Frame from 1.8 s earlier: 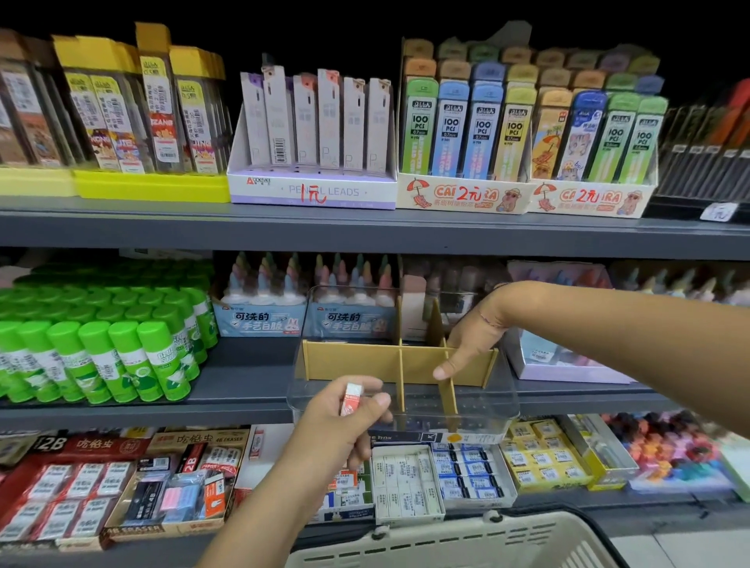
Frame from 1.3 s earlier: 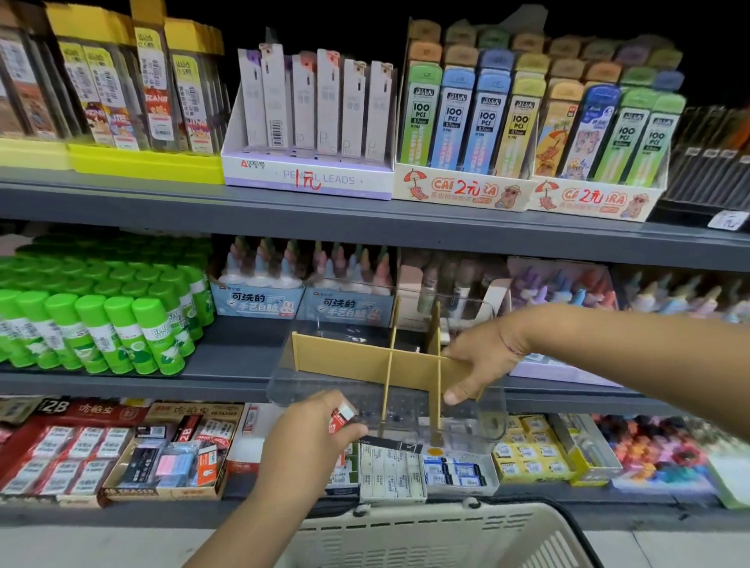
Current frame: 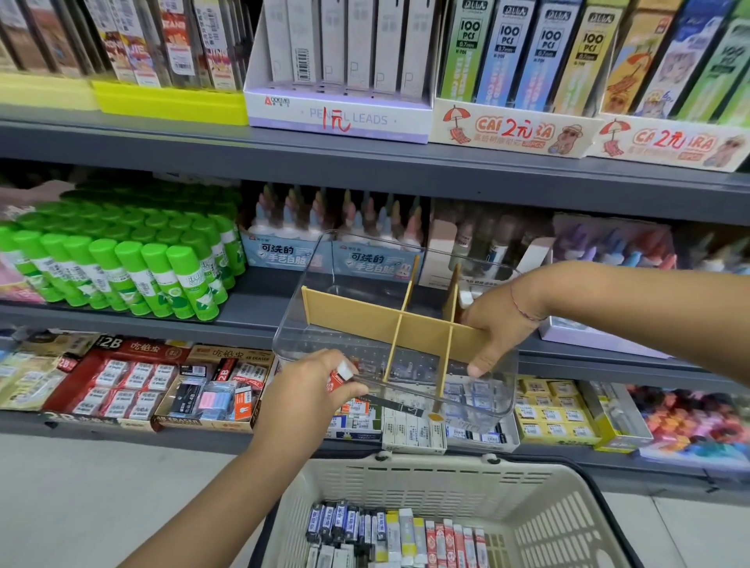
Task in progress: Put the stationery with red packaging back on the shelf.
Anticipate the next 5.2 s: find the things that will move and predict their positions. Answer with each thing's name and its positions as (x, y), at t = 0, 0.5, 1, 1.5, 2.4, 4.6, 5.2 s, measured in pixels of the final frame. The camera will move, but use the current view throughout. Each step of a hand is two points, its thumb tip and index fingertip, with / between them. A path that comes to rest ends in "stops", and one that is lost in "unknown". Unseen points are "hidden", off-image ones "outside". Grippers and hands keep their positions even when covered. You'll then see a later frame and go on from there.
clear storage box with cardboard dividers: (396, 337) (396, 331) (394, 318) stops
red-sleeved eraser: (340, 376) (344, 380) (367, 369) (438, 271) stops
red-sleeved eraser: hidden (491, 295) (499, 256) hidden hidden hidden hidden
left hand: (370, 385)/(350, 381) (371, 384)/(356, 381) (398, 366)/(383, 334) (452, 271)/(448, 287) (452, 260)/(441, 264) stops
right hand: (460, 370)/(468, 346) (491, 306)/(477, 293) (499, 235)/(504, 231) (451, 282)/(444, 276) (467, 266)/(453, 281) unknown

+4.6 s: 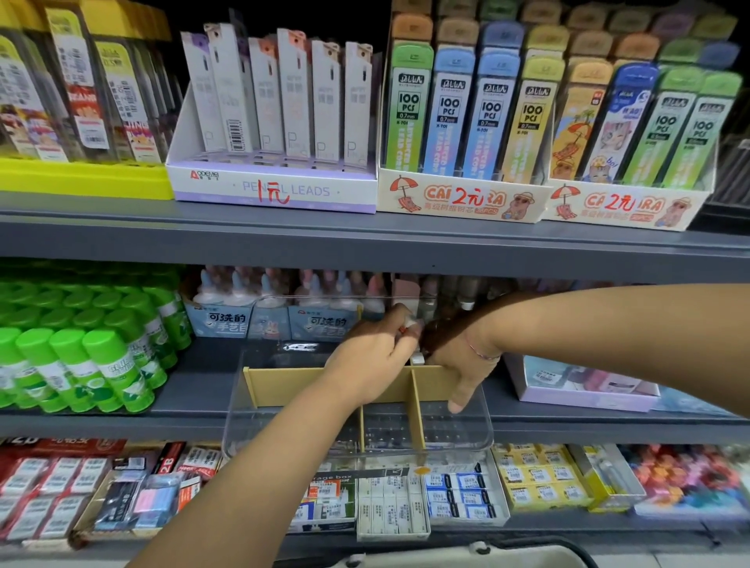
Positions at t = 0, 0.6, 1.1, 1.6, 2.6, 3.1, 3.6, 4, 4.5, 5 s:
left hand: (414, 329)/(410, 329) (416, 327)/(410, 327) (414, 327)/(409, 328) (413, 325)/(406, 330) (414, 298)/(424, 297) (431, 355)/(425, 333) (428, 364)/(421, 330) (436, 381)/(412, 347) (438, 394)/(403, 352) (436, 387)/(413, 342)

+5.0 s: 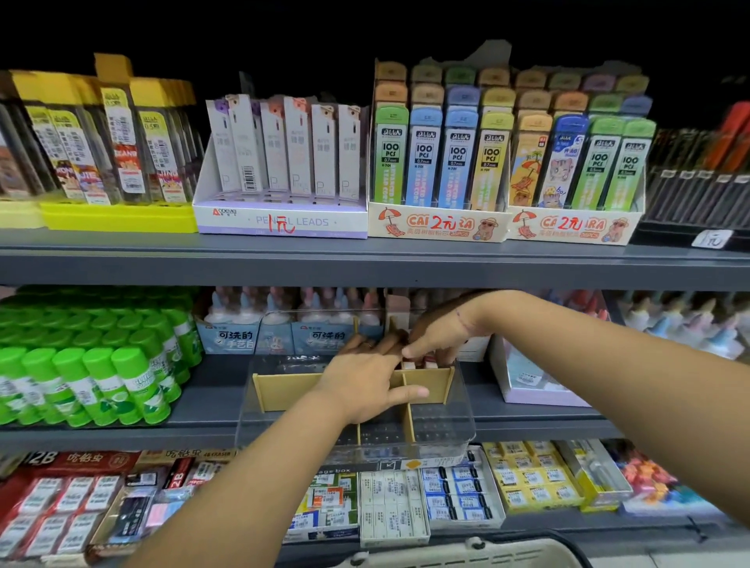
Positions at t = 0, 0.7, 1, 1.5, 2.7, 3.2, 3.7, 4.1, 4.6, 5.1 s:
left hand: (427, 390)/(406, 352) (427, 387)/(416, 338) (425, 386)/(414, 337) (426, 384)/(415, 339) (401, 454)/(383, 382) outside/(296, 549) outside/(292, 550) outside/(293, 551) outside/(292, 550) outside
right hand: (393, 361)/(404, 360) (430, 331)/(414, 313) (429, 320)/(423, 314) (431, 312)/(429, 310) (457, 455)/(451, 448) outside outside outside outside outside

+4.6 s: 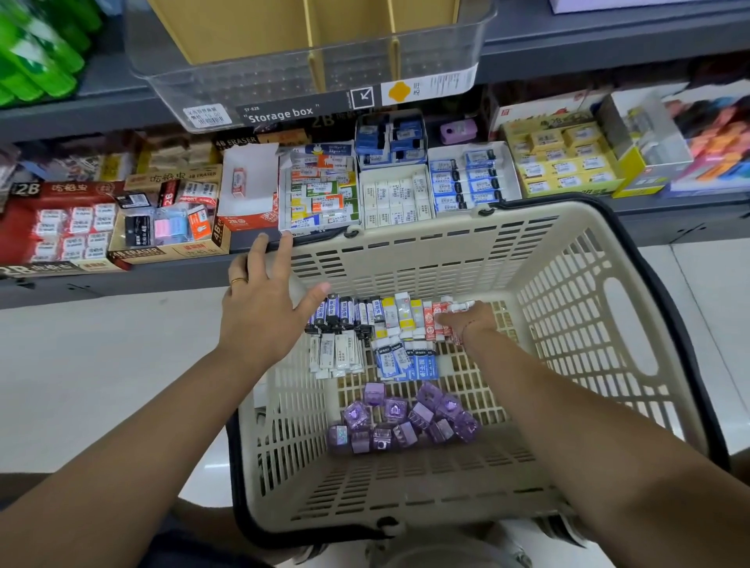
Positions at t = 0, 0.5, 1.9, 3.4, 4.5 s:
bunch of red-sleeved erasers: (452, 314) (453, 279) outside outside outside
left hand: (325, 283)/(284, 231) (403, 249)/(388, 226) outside outside/(343, 12) (284, 7)/(337, 26)
right hand: (432, 313)/(468, 307) (415, 268)/(434, 260) outside outside outside

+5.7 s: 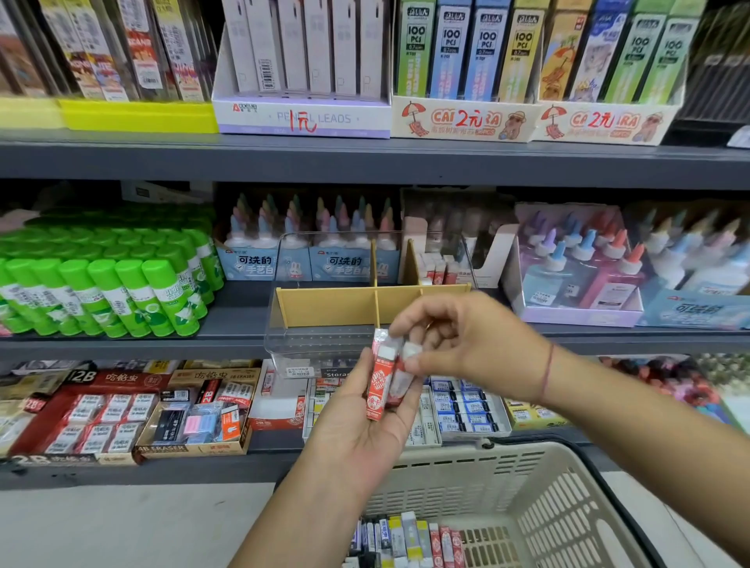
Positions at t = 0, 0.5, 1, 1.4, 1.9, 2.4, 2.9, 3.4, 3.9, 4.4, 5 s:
bunch of red-sleeved erasers: (384, 375) (384, 372) (387, 372) (387, 375) (385, 373) (385, 374) (387, 381) (392, 367) (381, 364) (382, 365) (404, 349)
red-sleeved eraser: (404, 370) (445, 269) hidden hidden hidden hidden hidden hidden hidden hidden hidden
red-sleeved eraser: hidden hidden hidden (404, 354) (463, 260) hidden hidden hidden hidden hidden hidden
red-sleeved eraser: hidden hidden hidden hidden hidden hidden hidden (426, 365) (457, 267) (453, 271) hidden
left hand: (383, 343)/(414, 343) (382, 345)/(406, 350) (385, 345)/(407, 352) (390, 347)/(413, 345) (381, 353)/(410, 354) (385, 353)/(414, 356) (390, 357)/(412, 358) (398, 357)/(417, 356) (387, 352)/(409, 354) (387, 352)/(409, 353) (401, 343)/(419, 344)
right hand: (402, 371)/(389, 342) (443, 266)/(435, 258) (436, 269)/(425, 245) (392, 352)/(379, 328) (465, 248)/(462, 224) (449, 261)/(435, 248) (378, 338)/(390, 332) (424, 362)/(422, 336) (459, 254)/(446, 246) (452, 267)/(447, 261) (403, 344)/(392, 324)

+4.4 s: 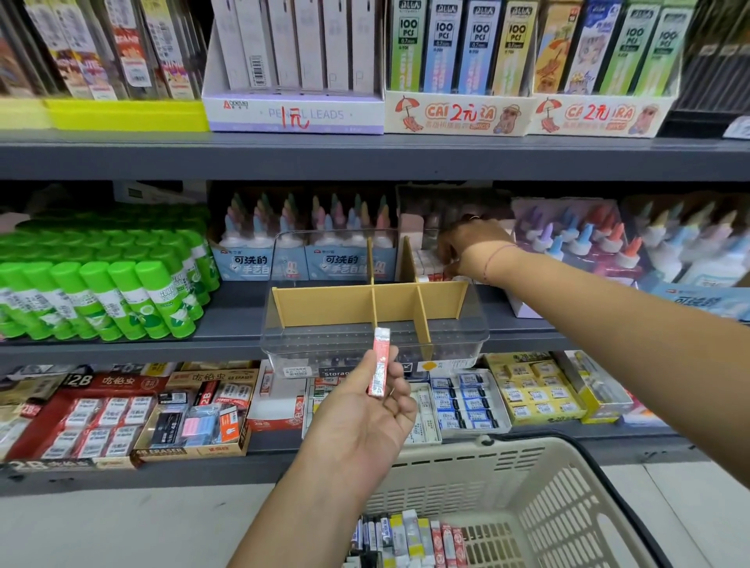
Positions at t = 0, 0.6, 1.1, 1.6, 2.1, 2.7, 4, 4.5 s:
bunch of red-sleeved erasers: (380, 363) (402, 347) hidden hidden hidden hidden hidden hidden
bunch of three red-sleeved erasers: (449, 546) (449, 546) (449, 546) (449, 546) (449, 546) (447, 539) (466, 544) (473, 502)
left hand: (385, 351)/(407, 351) (398, 340)/(416, 342) (415, 387)/(385, 317) (417, 386)/(387, 320) (342, 470)/(323, 432) (314, 498)/(284, 451) (311, 499)/(281, 453) (480, 468)/(494, 473)
right hand: (449, 264)/(444, 258) (400, 342)/(389, 322) (436, 267)/(429, 257) (433, 259)/(443, 269) (469, 301)/(458, 302) outside/(452, 525) outside/(465, 527) (448, 532)/(439, 470)

